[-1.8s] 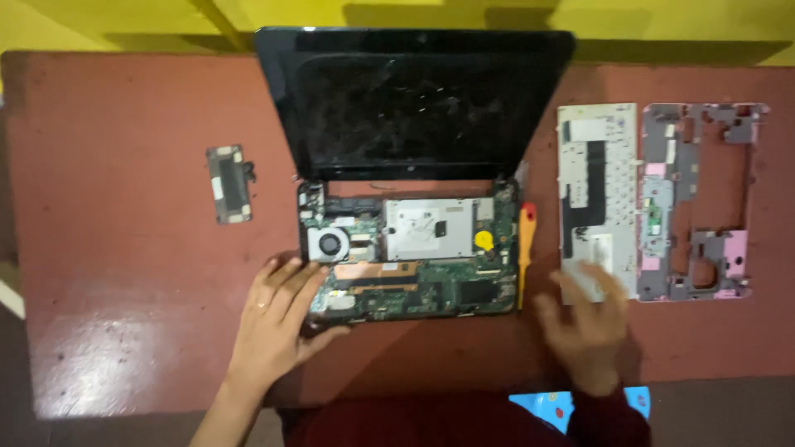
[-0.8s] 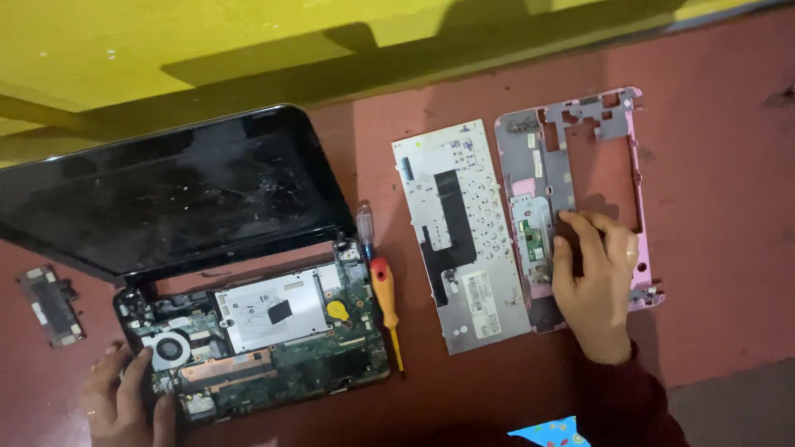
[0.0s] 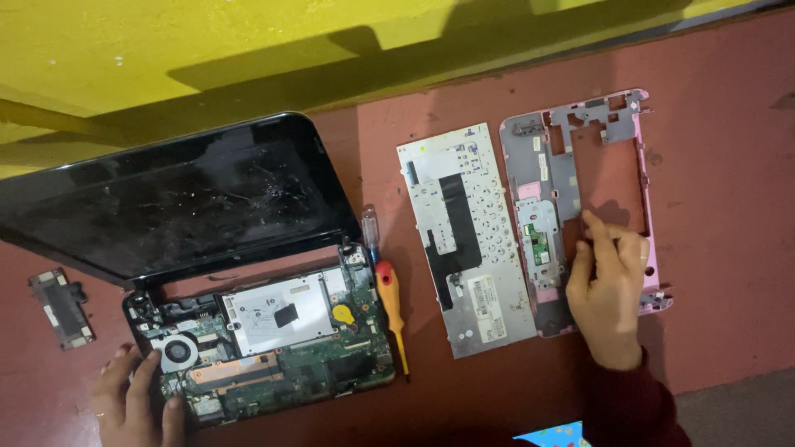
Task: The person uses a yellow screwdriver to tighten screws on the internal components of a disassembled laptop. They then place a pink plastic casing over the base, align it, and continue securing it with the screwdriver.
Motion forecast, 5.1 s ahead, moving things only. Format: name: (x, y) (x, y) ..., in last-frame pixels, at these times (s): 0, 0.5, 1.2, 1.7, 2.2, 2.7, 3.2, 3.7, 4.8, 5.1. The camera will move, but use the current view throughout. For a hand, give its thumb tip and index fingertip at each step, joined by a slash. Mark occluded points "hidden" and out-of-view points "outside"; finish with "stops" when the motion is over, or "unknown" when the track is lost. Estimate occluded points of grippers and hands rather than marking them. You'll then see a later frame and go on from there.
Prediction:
left hand: (176, 393)/(154, 355) (158, 400)/(140, 358) (178, 389)/(179, 377) (195, 372)/(185, 341) (197, 370)/(187, 338) (223, 390)/(181, 352) (245, 387)/(200, 345) (220, 388)/(205, 352) (251, 386)/(181, 362) (240, 391)/(141, 363)
right hand: (589, 245)/(587, 214) (609, 244)/(613, 235) (479, 304)/(471, 295) (328, 345)/(322, 296) (332, 347)/(324, 297) (350, 395)/(359, 323) (376, 388)/(378, 348) (395, 356)/(393, 352) (401, 342)/(384, 316) (400, 342)/(385, 317)

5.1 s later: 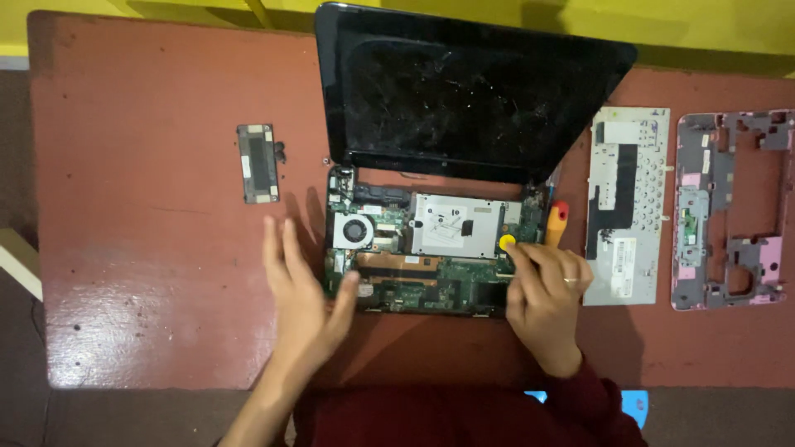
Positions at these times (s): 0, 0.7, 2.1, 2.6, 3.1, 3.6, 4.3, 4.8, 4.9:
yellow screwdriver with red cap: (555, 227) (555, 227) (555, 227) (573, 237) (511, 262) (520, 249) (493, 248) (467, 253) (463, 240)
left hand: (359, 280)/(287, 223) (460, 298)/(471, 243) (445, 264)/(447, 228) (432, 276)/(437, 241) (435, 274)/(431, 252) (440, 270)/(437, 250) (435, 258)/(437, 245) stops
right hand: (517, 271)/(506, 247) (598, 271)/(591, 255) (579, 250)/(588, 230) (571, 231)/(585, 198) (507, 277)/(526, 267) (492, 251)/(544, 251) (459, 255)/(517, 241) (441, 253)/(461, 255) (448, 246)/(454, 240)

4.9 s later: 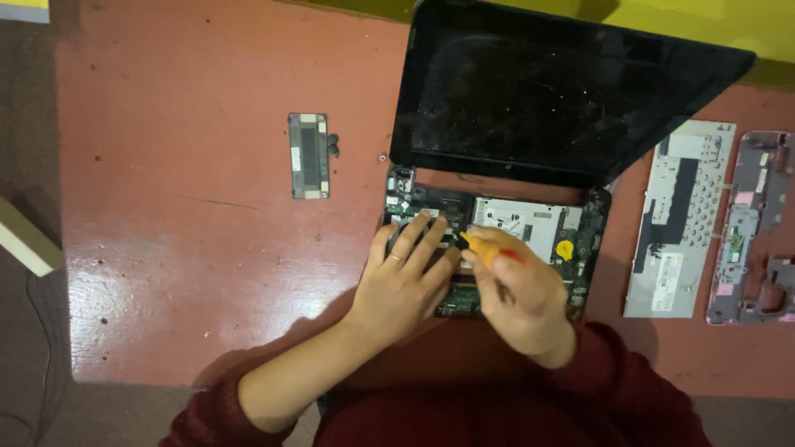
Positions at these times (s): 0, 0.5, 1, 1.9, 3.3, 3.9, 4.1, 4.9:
yellow screwdriver with red cap: (488, 252) (498, 266) (510, 246) hidden (486, 265) (577, 275) (606, 278) (635, 283)
pink plastic laptop casing: (759, 230) (759, 230) (759, 230) (759, 230) (759, 230) (759, 230) (759, 230) (775, 236)
left hand: (454, 265)/(457, 251) (455, 263)/(459, 247) (445, 268)/(455, 253) (466, 243)/(451, 265) (469, 249)/(480, 244) (465, 253)/(466, 276) (457, 261)/(464, 229) (459, 231)/(434, 235)
right hand: (469, 256)/(484, 256) (488, 280)/(489, 300) (527, 273)/(516, 276) (497, 296)/(523, 316) (446, 262)/(519, 261) (469, 253)/(505, 266) (624, 256)/(634, 251) (709, 266)/(739, 248)

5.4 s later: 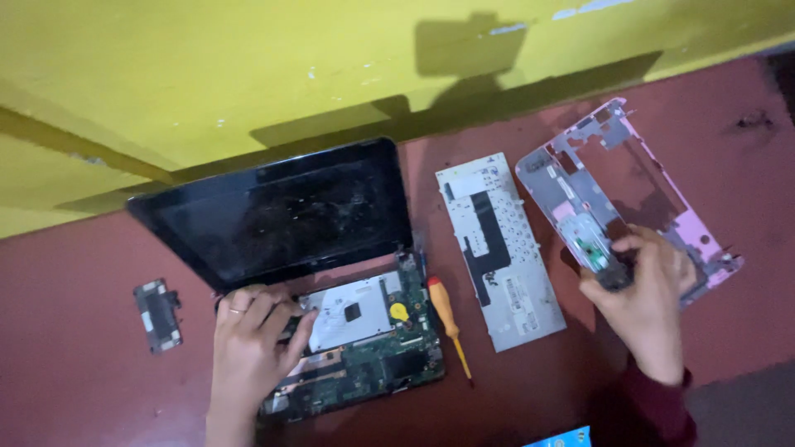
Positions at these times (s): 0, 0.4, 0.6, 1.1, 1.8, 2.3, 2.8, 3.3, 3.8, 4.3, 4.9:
pink plastic laptop casing: (627, 205) (430, 297) (323, 347) (337, 330) (219, 366) (291, 295) (337, 290) (337, 309) (348, 324) stops
left hand: (313, 312)/(294, 316) (342, 421)/(283, 333) (329, 434)/(289, 325) (378, 386)/(361, 319) outside/(266, 330) (298, 374)/(302, 302) (215, 357)/(234, 319) (229, 336)/(236, 334) (235, 343)/(238, 335) (219, 360)/(227, 350) (226, 360)/(230, 350)
right hand: (586, 280)/(618, 249) (485, 379)/(488, 349) (393, 396)/(392, 371) (452, 344)/(449, 332) (430, 325)/(406, 309) (455, 281)/(450, 254) (510, 274)/(486, 253) (488, 286)/(461, 283) (475, 311)/(459, 305) (463, 309)/(458, 308) (465, 287)/(458, 283)

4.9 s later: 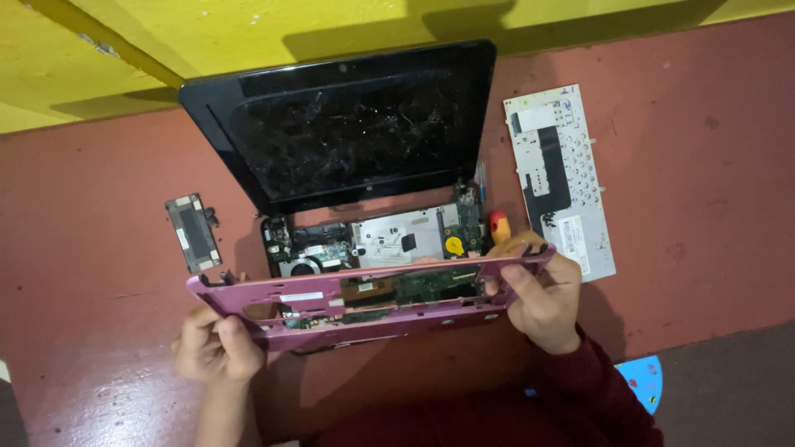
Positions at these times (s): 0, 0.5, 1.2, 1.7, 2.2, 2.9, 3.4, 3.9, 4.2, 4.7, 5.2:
pink plastic laptop casing: (376, 305) (376, 300) (381, 288) (376, 284) (372, 276) (373, 274) (378, 307) (403, 335) (397, 307) (376, 319) (379, 332)
left hand: (227, 324)/(230, 312) (227, 314)/(229, 302) (258, 316)/(268, 310) (268, 303)/(245, 288) (274, 307)/(260, 291) (272, 304)/(261, 288) (263, 341)/(255, 324) (265, 388)/(230, 361) (231, 372)/(222, 348) (233, 366)/(216, 349) (270, 362)/(235, 351)
right hand: (505, 265)/(497, 259) (506, 269)/(492, 261) (496, 242)/(502, 204) (494, 246)/(493, 219) (476, 264)/(483, 238) (478, 269)/(482, 247) (490, 284)/(495, 264) (546, 286)/(534, 272) (572, 325)/(542, 263) (525, 333)/(536, 313) (529, 348)/(546, 336)

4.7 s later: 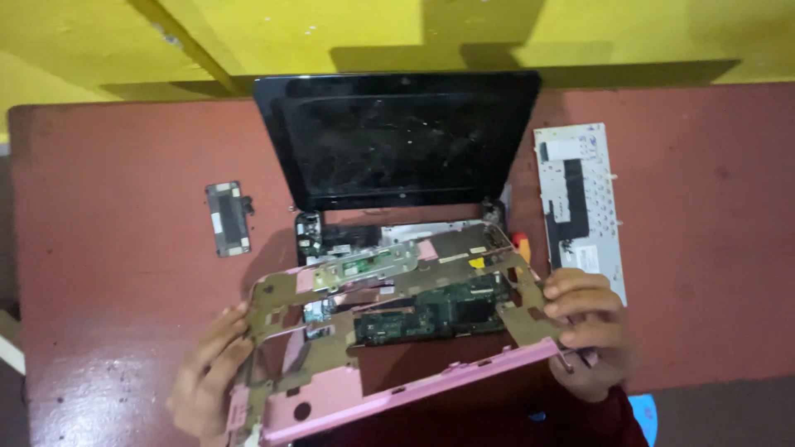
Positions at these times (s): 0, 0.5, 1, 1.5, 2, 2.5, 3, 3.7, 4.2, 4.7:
pink plastic laptop casing: (404, 325) (402, 340) (404, 331) (410, 321) (406, 319) (399, 323) (395, 335) (396, 325) (397, 335) (389, 338)
tiny silver metal piece: (292, 207) (292, 207) (292, 207) (292, 207) (289, 218) (285, 232) (302, 291) hidden hidden hidden
left hand: (256, 358)/(242, 339) (286, 360)/(255, 344) (278, 346)/(264, 336) (234, 340)/(271, 316) (278, 226)/(268, 228) (271, 246)/(275, 237) (297, 310)/(297, 300) (391, 374)/(393, 360) (367, 391)/(371, 371) (371, 311)/(387, 304)
right hand: (549, 354)/(560, 335) (548, 370)/(568, 359) (580, 357)/(557, 342) (542, 337)/(557, 328) (542, 340)/(550, 331) (537, 350)/(532, 335) (527, 353)/(522, 335) (522, 334)/(514, 324) (519, 370)/(504, 353) (521, 370)/(503, 353)

